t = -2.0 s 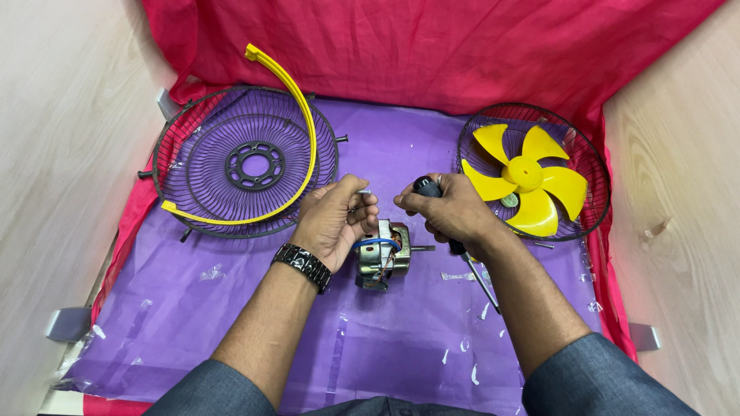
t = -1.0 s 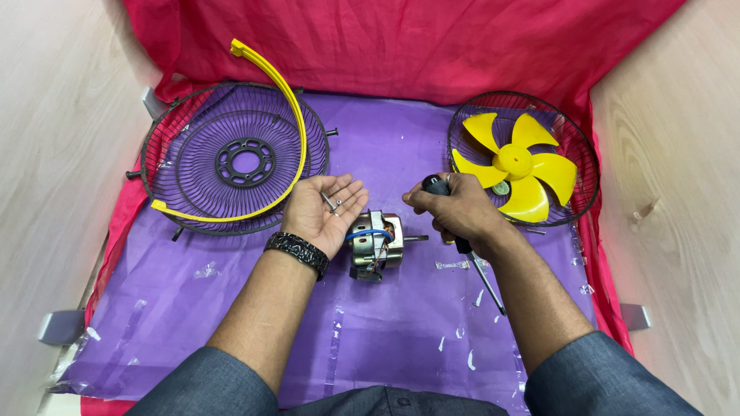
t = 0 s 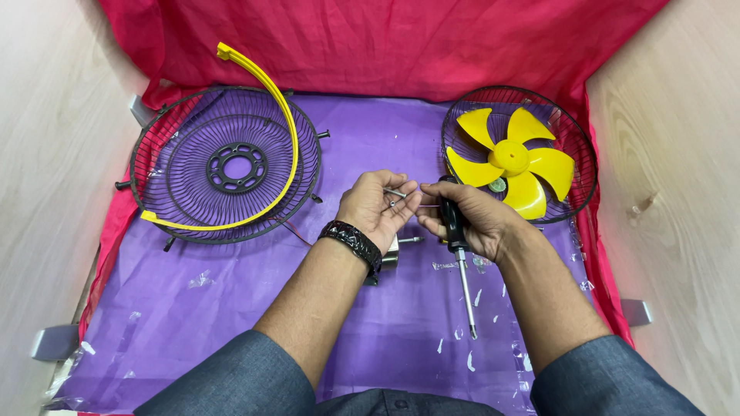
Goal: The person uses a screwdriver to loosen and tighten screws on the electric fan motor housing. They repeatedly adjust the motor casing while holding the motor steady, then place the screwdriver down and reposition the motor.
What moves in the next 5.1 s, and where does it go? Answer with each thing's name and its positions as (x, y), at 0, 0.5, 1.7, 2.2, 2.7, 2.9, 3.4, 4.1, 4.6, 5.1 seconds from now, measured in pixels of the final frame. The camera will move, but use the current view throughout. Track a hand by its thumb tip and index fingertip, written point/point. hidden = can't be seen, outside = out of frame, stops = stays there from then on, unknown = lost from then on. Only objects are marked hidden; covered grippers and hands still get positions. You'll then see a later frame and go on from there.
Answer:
black-handled screwdriver: (458, 245) (436, 223) (360, 175) (344, 185) (330, 196) (317, 200) (327, 216) (328, 212) stops
metal fan motor: (385, 254) (385, 254) (385, 254) (385, 254) (385, 254) (385, 254) (375, 239) (381, 229) stops
long silver screw: (395, 194) hidden (454, 218) (462, 223) (471, 227) (472, 225) (477, 220) (477, 220) hidden hidden
left hand: (397, 173)/(403, 174) (456, 194)/(438, 224) (384, 172)/(377, 182) (365, 178)/(357, 186) (354, 187)/(344, 196) (342, 207)/(329, 218) (364, 203)/(356, 224) (370, 205)/(350, 220) stops
right hand: (428, 183)/(420, 194) (444, 149)/(428, 174) (457, 217)/(451, 213) (475, 225)/(474, 220) (482, 222)/(483, 229) (435, 215)/(433, 215) (406, 222)/(403, 240) (423, 203)/(411, 221) (432, 190)/(418, 216) (432, 189)/(427, 215)

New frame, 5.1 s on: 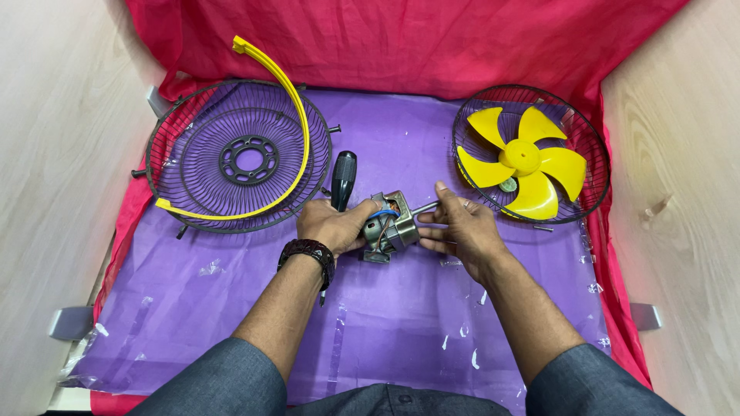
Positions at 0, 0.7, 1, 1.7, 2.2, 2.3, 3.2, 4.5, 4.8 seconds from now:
black-handled screwdriver: (339, 206) (353, 203) (351, 204) (360, 203) (347, 209) (344, 210) (340, 213) (345, 195) (351, 202)
metal fan motor: (390, 225) (397, 225) (397, 225) (406, 224) (403, 225) (403, 223) (402, 225) (396, 213) (393, 227)
left hand: (378, 205)/(359, 217) (392, 208)/(363, 224) (391, 209)/(365, 225) (399, 206)/(371, 224) (377, 201)/(371, 209) (378, 202)/(373, 212) (379, 205)/(372, 215) (383, 203)/(369, 207) (377, 224)/(365, 223)
right hand: (441, 187)/(434, 214) (436, 205)/(432, 217) (435, 206)/(431, 219) (426, 205)/(428, 219) (430, 209)/(423, 219) (436, 204)/(425, 218) (443, 211)/(432, 212) (426, 221)/(417, 228) (426, 221)/(419, 229)

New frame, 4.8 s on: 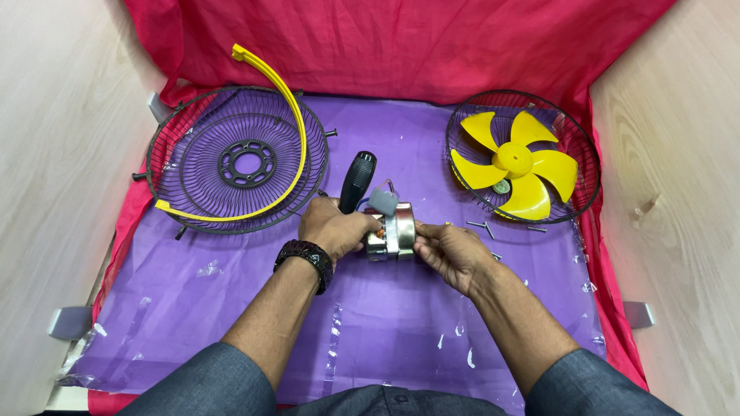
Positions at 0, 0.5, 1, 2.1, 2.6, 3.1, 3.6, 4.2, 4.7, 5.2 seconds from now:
black-handled screwdriver: (348, 206) (334, 213) (382, 199) (483, 206) (484, 204) (485, 206) (474, 206) (474, 205) (473, 206) (474, 199)
left hand: (374, 227)/(362, 226) (362, 200)/(353, 221) (396, 200)/(386, 189) (382, 202)/(378, 202) stops
right hand: (423, 224)/(415, 232) (421, 223)/(414, 237) (415, 177)/(433, 167) (522, 201)/(529, 210) (525, 197)/(539, 206) (525, 193)/(548, 204) (512, 190)/(540, 200) (512, 190)/(541, 199) (512, 191)/(541, 200) (530, 175)/(542, 191)

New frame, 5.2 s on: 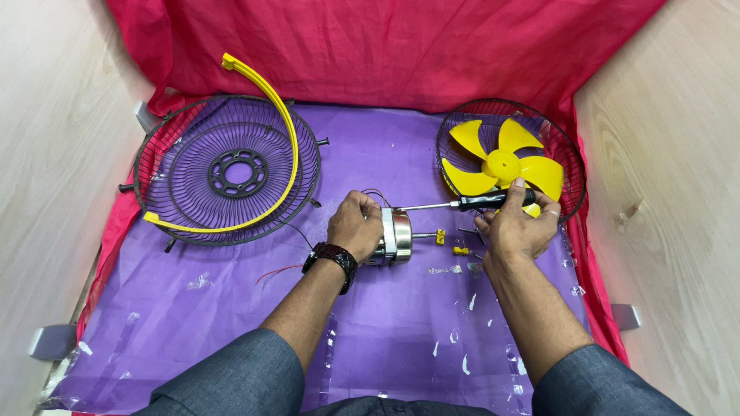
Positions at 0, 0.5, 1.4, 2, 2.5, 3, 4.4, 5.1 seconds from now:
right hand: (518, 180)/(529, 195) (531, 190)/(532, 205) (531, 188)/(521, 192) (540, 190)/(523, 201) (534, 186)/(524, 196) (530, 186)/(524, 186) (531, 181)/(528, 183) (530, 195)/(520, 200)

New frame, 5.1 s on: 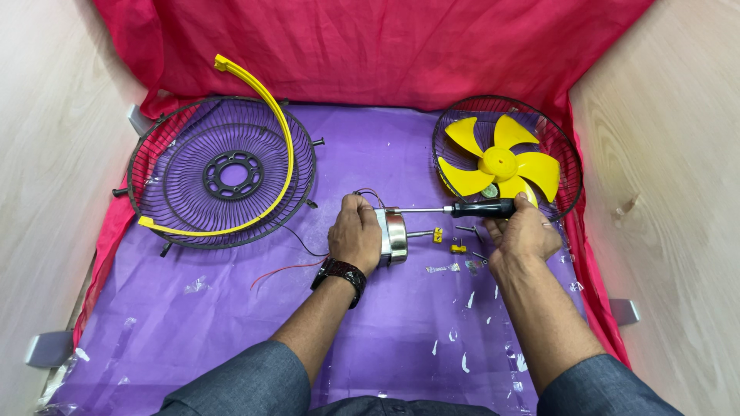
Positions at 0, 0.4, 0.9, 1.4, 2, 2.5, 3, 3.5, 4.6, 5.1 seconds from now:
right hand: (524, 194)/(515, 199) (531, 181)/(520, 192) (531, 196)/(522, 192) (538, 197)/(523, 199) (527, 192)/(518, 195) (526, 211)/(518, 213) (532, 197)/(527, 200) (528, 199)/(528, 196) (532, 209)/(526, 212) (531, 196)/(533, 207)

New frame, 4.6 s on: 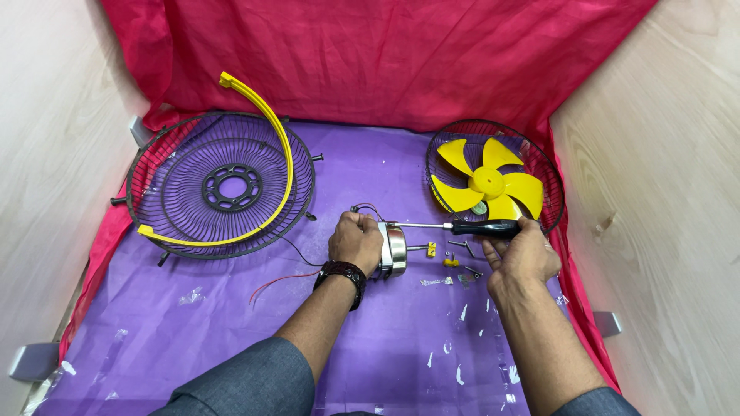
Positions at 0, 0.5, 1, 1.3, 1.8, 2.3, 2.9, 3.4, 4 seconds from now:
right hand: (525, 221)/(519, 224) (524, 209)/(525, 219) (518, 213)/(521, 218) (523, 212)/(519, 220) (522, 209)/(523, 211) stops

